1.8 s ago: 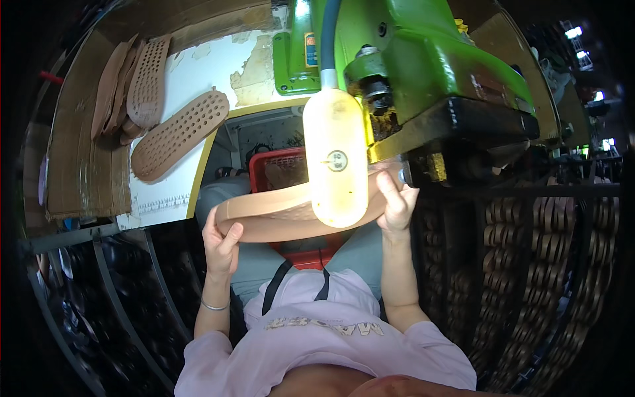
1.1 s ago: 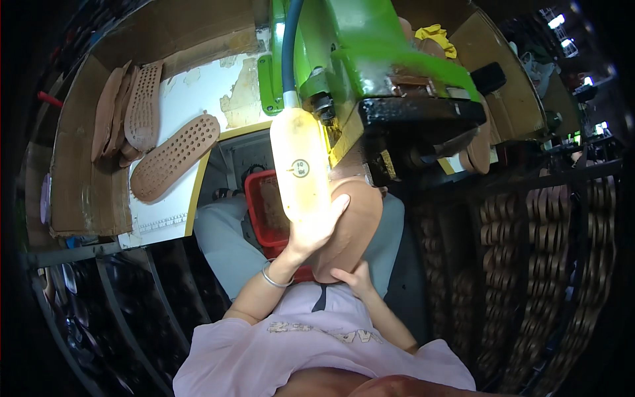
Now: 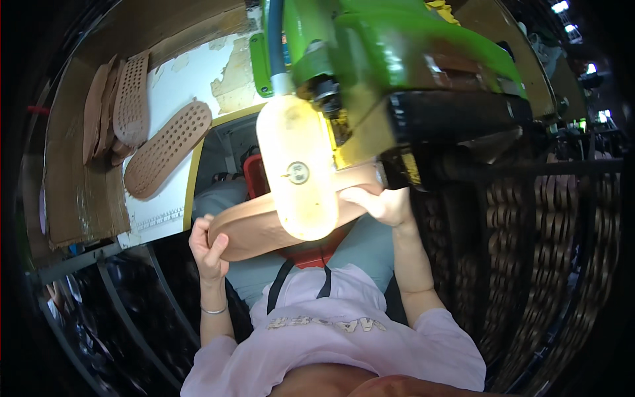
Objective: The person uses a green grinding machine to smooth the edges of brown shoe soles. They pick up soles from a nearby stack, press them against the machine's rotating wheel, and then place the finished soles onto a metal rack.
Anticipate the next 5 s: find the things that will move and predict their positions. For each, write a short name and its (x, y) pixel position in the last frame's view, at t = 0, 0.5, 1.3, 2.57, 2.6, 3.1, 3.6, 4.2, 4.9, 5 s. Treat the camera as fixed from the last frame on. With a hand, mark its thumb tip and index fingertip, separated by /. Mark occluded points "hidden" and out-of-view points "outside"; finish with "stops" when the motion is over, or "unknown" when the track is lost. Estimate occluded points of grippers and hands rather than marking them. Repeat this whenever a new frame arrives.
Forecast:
brown shoe sole: (288, 215) (380, 235) (497, 114) (506, 138) stops
brown shoe sole: (167, 149) (167, 149) (176, 178) (357, 216) (361, 214) (370, 193) (345, 189) (364, 190) (308, 221) (319, 217)
left hand: (228, 234)/(217, 232) (323, 261)/(318, 250) (196, 184)/(164, 144) (330, 195)/(324, 176) (329, 195)/(324, 175) (307, 198)/(302, 180) (294, 206)/(283, 185) (304, 200)/(304, 182) (277, 251)/(274, 231) (308, 234)/(304, 212)
right hand: (344, 194)/(355, 160) (329, 197)/(346, 173) (494, 146)/(500, 145) (390, 258)/(395, 245) (401, 252)/(406, 239) (450, 145)/(451, 134) (433, 152)/(434, 142) (442, 140)/(438, 129) (337, 179)/(340, 162) (336, 176)/(341, 160)

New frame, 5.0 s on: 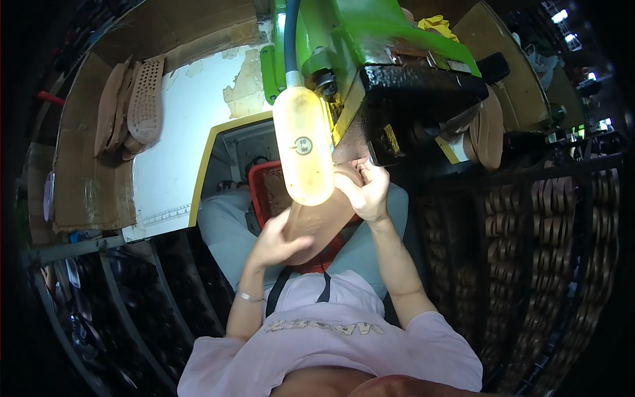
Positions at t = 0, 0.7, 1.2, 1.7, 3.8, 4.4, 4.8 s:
brown shoe sole: (319, 216) (357, 207) (300, 208) (300, 217) (304, 210) (304, 227) (474, 186)
left hand: (309, 235)/(306, 214) (316, 198)/(307, 183) (255, 210)/(249, 197) (280, 258)/(272, 252) (239, 217)/(232, 203) (303, 257)/(293, 244) (316, 221)/(315, 207)
right hand: (336, 177)/(341, 164) (399, 239)/(401, 224) (387, 171)/(388, 157) (324, 181)/(342, 155) (386, 174)/(386, 167) (322, 192)/(335, 178) (498, 190)/(496, 185)

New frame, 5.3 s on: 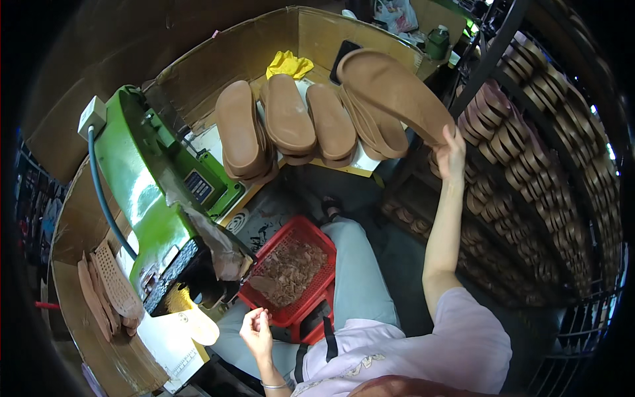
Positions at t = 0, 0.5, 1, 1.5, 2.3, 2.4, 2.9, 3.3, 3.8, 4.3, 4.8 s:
brown shoe sole: (395, 94) (399, 103) (382, 114) (287, 218) stops
brown shoe sole: (92, 298) (92, 298) (92, 298) (100, 301) (305, 306) (310, 306) (329, 297) (304, 300) (317, 272) (283, 284) (314, 251)
left hand: (264, 312)/(263, 309) (283, 305)/(278, 305) (131, 310)/(117, 314) (120, 319)/(114, 317) (284, 304)/(273, 291) (275, 294)/(263, 281) (292, 283)/(291, 266) (283, 279)/(273, 270) (284, 292)/(269, 277) (255, 318)/(240, 304) (297, 281)/(280, 268)
right hand: (448, 124)/(444, 115) (380, 54)/(380, 59) (408, 103)/(412, 93) (348, 193)/(347, 180) (343, 315)/(333, 302) (349, 315)/(338, 302) (369, 321)/(359, 302) (335, 339)/(323, 318) (382, 255)/(382, 234) (334, 223)/(332, 203) (368, 183)/(369, 166)

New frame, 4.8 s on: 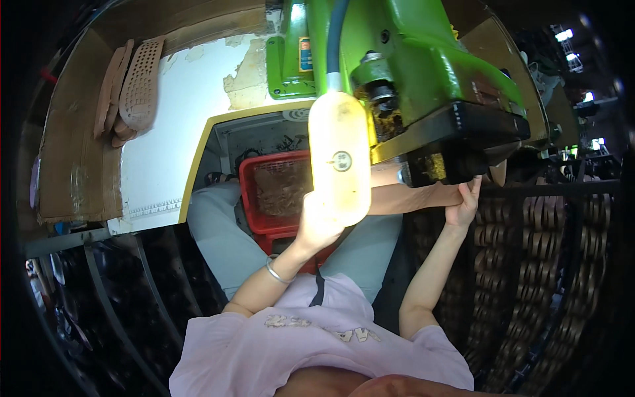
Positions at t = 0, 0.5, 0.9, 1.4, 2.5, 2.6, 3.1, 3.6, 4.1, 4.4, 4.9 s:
brown shoe sole: (392, 194) (344, 203) (315, 221) (351, 212) (323, 208) (305, 212) (320, 223) (330, 211) (288, 217) (299, 208) (354, 204)
left hand: (352, 207)/(346, 183) (284, 216)/(278, 194) (267, 247)/(263, 228) (337, 198)/(332, 181) (256, 202)/(253, 182) (228, 206)/(226, 189) (292, 255)/(287, 238) (335, 218)/(326, 192) (264, 213)/(261, 193) (224, 204)/(220, 177) (310, 204)/(296, 183)
right hand: (462, 178)/(470, 167) (420, 178)/(428, 159) (367, 189)/(375, 162) (351, 217)/(359, 193) (404, 171)/(405, 151) (378, 183)/(384, 156) (333, 188)/(362, 171) (367, 193)/(385, 177) (322, 239)/(335, 214) (353, 224)/(360, 214) (412, 194)/(409, 187)

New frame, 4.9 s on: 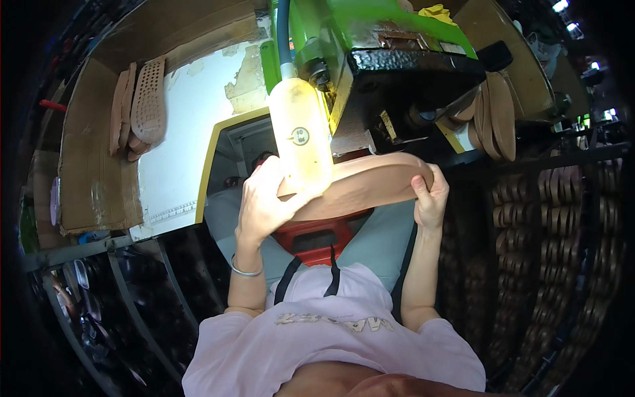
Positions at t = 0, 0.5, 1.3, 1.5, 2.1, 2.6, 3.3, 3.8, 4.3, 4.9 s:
brown shoe sole: (352, 187) (318, 199) (346, 209) (418, 174) (478, 101) hidden hidden hidden hidden hidden
brown shoe sole: (118, 110) (118, 110) (118, 110) (118, 110) (118, 110) (101, 126) (310, 217) (358, 214) (374, 203) (369, 184)
left hand: (313, 192)/(297, 173) (272, 201)/(263, 185) (318, 241)/(309, 227) (386, 207)/(383, 190) (196, 159)/(187, 150) (128, 147)/(118, 140) (296, 213)/(284, 180) (369, 181)/(363, 167) (340, 188)/(334, 172) (321, 195)/(311, 169)
right hand: (415, 175)/(413, 168) (383, 173)/(383, 166) (362, 205)/(389, 183) (391, 223)/(411, 204) (471, 113)/(474, 112) (402, 161)/(405, 156) (342, 244)/(334, 217) (346, 261)/(346, 232) (416, 234)/(421, 224) (444, 139)/(449, 126)

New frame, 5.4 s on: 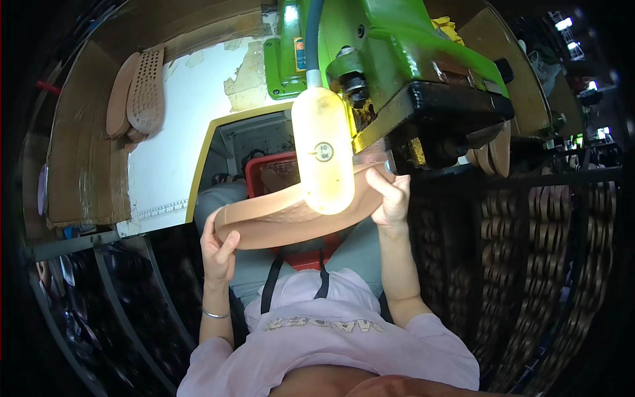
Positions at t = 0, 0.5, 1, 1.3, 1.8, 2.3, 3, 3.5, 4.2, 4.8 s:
brown shoe sole: (303, 214) (339, 195) (295, 212) (311, 222) (355, 224) (364, 195) (304, 217) (344, 213) (366, 200) (345, 193)
left hand: (239, 233)/(229, 209) (276, 210)/(269, 184) (224, 227)/(222, 207) (289, 246)/(288, 219) (340, 195)/(336, 181) (309, 199)/(303, 183) (268, 248)/(264, 234) (348, 202)/(339, 183) (307, 205)/(300, 184) (290, 194)/(281, 176)
right hand: (367, 175)/(381, 144) (421, 151)/(426, 145) (363, 177)/(375, 153) (331, 181)/(347, 153) (355, 271)/(356, 248) (428, 188)/(432, 170) (333, 186)/(341, 166) (345, 244)/(348, 225) (431, 208)/(438, 197) (423, 162)/(424, 151)

